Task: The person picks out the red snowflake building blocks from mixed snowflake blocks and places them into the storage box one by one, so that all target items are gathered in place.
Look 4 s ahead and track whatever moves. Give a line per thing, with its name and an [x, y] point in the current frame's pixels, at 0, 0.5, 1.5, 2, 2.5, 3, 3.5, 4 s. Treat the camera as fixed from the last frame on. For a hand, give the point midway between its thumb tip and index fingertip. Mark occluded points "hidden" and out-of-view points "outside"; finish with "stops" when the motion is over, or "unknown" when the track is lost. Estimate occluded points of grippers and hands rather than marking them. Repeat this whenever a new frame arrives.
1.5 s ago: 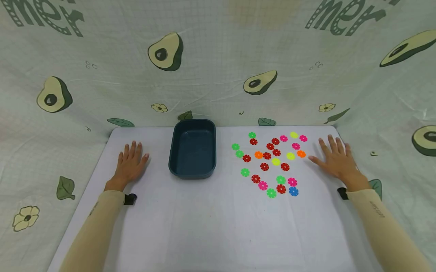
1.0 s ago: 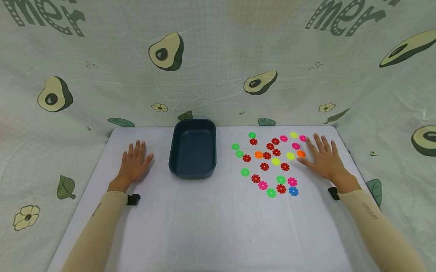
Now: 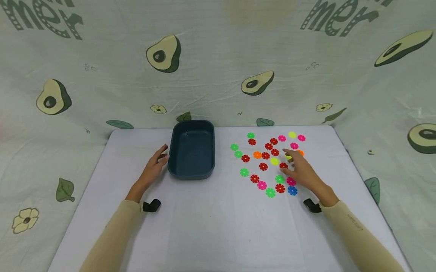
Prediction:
red snowflake block: [283, 166] [283, 166] [285, 167] [284, 170] [274, 166] [251, 158] [225, 149] [200, 140]
right hand: [285, 161] [284, 164] [286, 166] [288, 169] [277, 165] [255, 157] [226, 148] [201, 138]

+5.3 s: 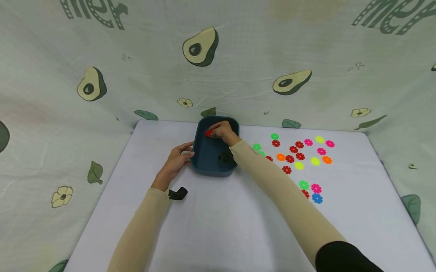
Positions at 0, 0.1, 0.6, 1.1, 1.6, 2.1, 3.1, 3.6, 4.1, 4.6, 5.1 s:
right hand: [210, 132] [210, 133] [210, 133] [213, 131] [239, 137] [269, 152] [301, 182] [309, 193] [307, 196] stops

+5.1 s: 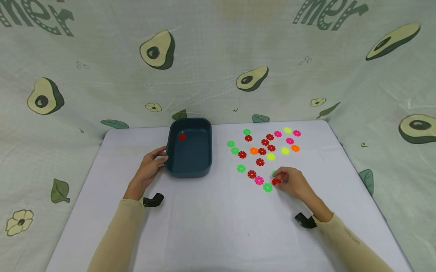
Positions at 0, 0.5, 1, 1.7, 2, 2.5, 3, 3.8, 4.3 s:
red snowflake block: [276, 182] [259, 167] [230, 154] [195, 140] [186, 138] [184, 139] [184, 142] stops
right hand: [278, 184] [261, 167] [231, 154] [194, 140] [186, 139] [185, 139] [185, 143] stops

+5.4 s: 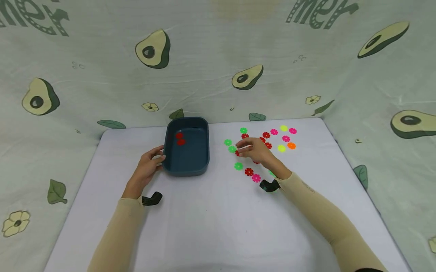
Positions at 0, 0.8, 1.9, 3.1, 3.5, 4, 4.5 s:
red snowflake block: [249, 172] [249, 172] [248, 172] [224, 153] [199, 145] [183, 145] [183, 147]
right hand: [240, 151] [251, 168] [247, 173] [226, 151] [199, 143] [184, 144] [184, 146]

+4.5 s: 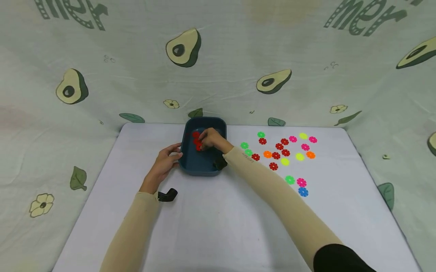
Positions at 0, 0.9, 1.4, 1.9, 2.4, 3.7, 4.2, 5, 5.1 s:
right hand: [201, 145] [197, 144] [197, 143] [197, 142] [218, 141] [275, 160] [277, 165] stops

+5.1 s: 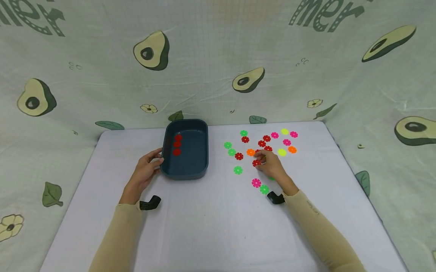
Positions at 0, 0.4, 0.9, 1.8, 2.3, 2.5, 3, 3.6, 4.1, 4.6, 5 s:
red snowflake block: [256, 163] [257, 163] [257, 163] [253, 164] [227, 157] [215, 154] [186, 155] [174, 155] [175, 159] stops
right hand: [258, 164] [257, 164] [258, 164] [256, 160] [230, 154] [217, 152] [187, 152] [175, 154] stops

